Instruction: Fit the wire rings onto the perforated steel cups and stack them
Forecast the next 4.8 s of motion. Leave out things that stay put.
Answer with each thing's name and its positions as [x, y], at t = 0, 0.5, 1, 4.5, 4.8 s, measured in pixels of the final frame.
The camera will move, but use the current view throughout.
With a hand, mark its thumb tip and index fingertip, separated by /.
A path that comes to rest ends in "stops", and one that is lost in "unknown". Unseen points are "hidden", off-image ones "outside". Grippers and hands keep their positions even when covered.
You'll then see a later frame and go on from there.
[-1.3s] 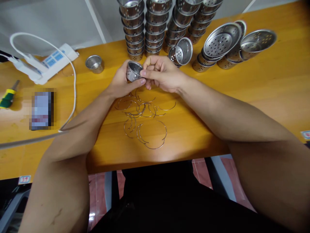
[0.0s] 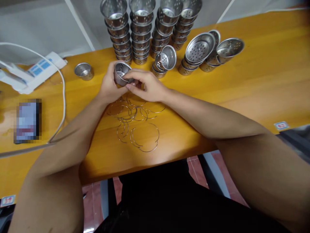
perforated steel cup: [122, 73] [139, 65] hidden [175, 56] [175, 56]
thin wire ring: [124, 74] [140, 66] hidden hidden hidden
left hand: [134, 87]/[126, 64] [136, 93]/[130, 59] [132, 87]/[130, 67] [105, 67]/[93, 54] unknown
right hand: [125, 88]/[122, 81] [136, 79]/[129, 50] unknown

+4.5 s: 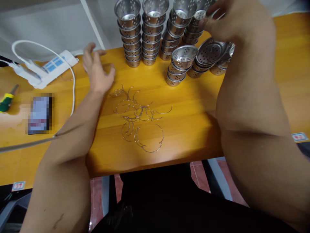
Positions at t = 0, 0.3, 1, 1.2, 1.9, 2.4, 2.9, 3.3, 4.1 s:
perforated steel cup: hidden hidden [118, 66] [117, 66] [120, 69] [120, 69] [120, 69] [119, 69] [128, 71]
thin wire ring: hidden hidden hidden hidden hidden [137, 98] [138, 93] [139, 84] [138, 76]
right hand: [193, 25]/[200, 19] [197, 28]/[199, 21] [138, 99]/[135, 88] [129, 108]/[127, 97] [133, 99]/[128, 99] [138, 95]/[132, 96] [139, 91]/[134, 91] [138, 76]/[135, 81] [134, 70]/[133, 61]

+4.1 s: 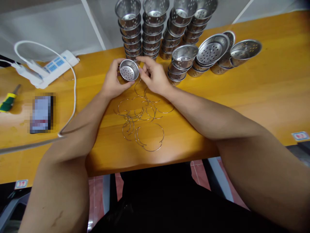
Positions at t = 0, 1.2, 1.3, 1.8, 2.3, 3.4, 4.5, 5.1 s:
thin wire ring: [139, 76] [139, 77] [138, 77] [138, 76] [137, 77] [130, 73] stops
left hand: [137, 82]/[127, 63] [139, 82]/[129, 63] [140, 83]/[129, 65] [142, 84]/[129, 66] [143, 90]/[132, 67] [136, 80]/[130, 73] [139, 83]/[128, 68] [139, 83]/[128, 63]
right hand: [135, 69]/[134, 61] [137, 72]/[133, 66] [137, 73]/[132, 67] [135, 75]/[132, 70] [135, 74]/[132, 73] [126, 71]/[131, 74] [126, 79]/[132, 70] [127, 88]/[124, 78]

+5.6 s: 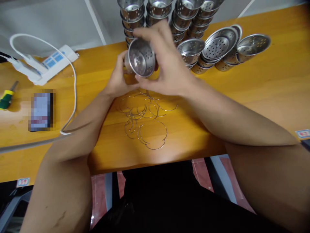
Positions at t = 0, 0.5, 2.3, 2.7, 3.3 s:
perforated steel cup: [191, 50] [191, 50] hidden [292, 74] [300, 63]
perforated steel cup: [141, 58] hidden [245, 69] stops
short stack of steel cups: [187, 65] [187, 65] hidden [258, 89] [262, 81]
left hand: [142, 86]/[130, 51] [136, 75]/[131, 62] [134, 77]/[129, 64] [133, 75]/[128, 64] [131, 77]/[128, 64]

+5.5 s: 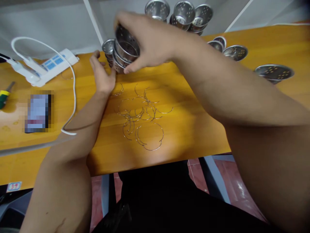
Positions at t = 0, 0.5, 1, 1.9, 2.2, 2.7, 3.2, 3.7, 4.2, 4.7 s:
perforated steel cup: [127, 40] [145, 67] [147, 68] [155, 67] [154, 73] [155, 72] [156, 71] stops
perforated steel cup: [124, 55] [137, 71] [138, 77] [127, 64] [132, 68] [142, 71] [143, 75] stops
perforated steel cup: [120, 64] [131, 76] [132, 83] [120, 72] [123, 73] [129, 75] [123, 67] [123, 68] stops
thin wire ring: hidden hidden hidden hidden hidden hidden hidden hidden [133, 113] [144, 101]
left hand: [114, 65]/[101, 54] [145, 90]/[136, 67] [145, 91]/[138, 70] [134, 78]/[125, 56] [135, 82]/[128, 58] [141, 87]/[134, 62] [136, 76]/[127, 56] [137, 73]/[125, 58] [136, 78]/[124, 60] [138, 78]/[124, 58]
right hand: [123, 69]/[120, 38] [130, 83]/[135, 63] [131, 77]/[136, 63] [148, 74]/[150, 57] [147, 79]/[150, 67] [136, 80]/[134, 55] [135, 82]/[137, 78] [133, 120]/[128, 103] [139, 108]/[135, 114] [146, 94]/[143, 97]

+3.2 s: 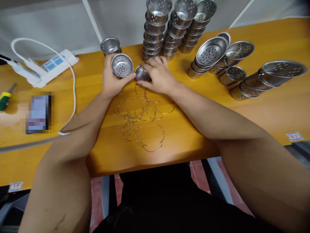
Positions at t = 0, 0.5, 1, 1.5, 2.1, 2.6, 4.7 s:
perforated steel cup: [122, 66] [123, 67] [124, 68] [125, 68] [133, 68] [138, 73] [136, 74]
thin wire ring: hidden hidden [133, 113] [144, 101] [146, 72] [146, 71] [140, 74]
left hand: [136, 75]/[126, 55] [137, 72]/[124, 58] [136, 78]/[124, 59] [138, 77]/[124, 57] [138, 85]/[130, 58] [141, 93]/[137, 64] [141, 88]/[140, 68]
right hand: [135, 82]/[137, 78] [133, 121]/[128, 103] [139, 108]/[135, 114] [146, 93]/[143, 96] [138, 72]/[144, 69] [138, 69]/[143, 69] [134, 76]/[145, 75]

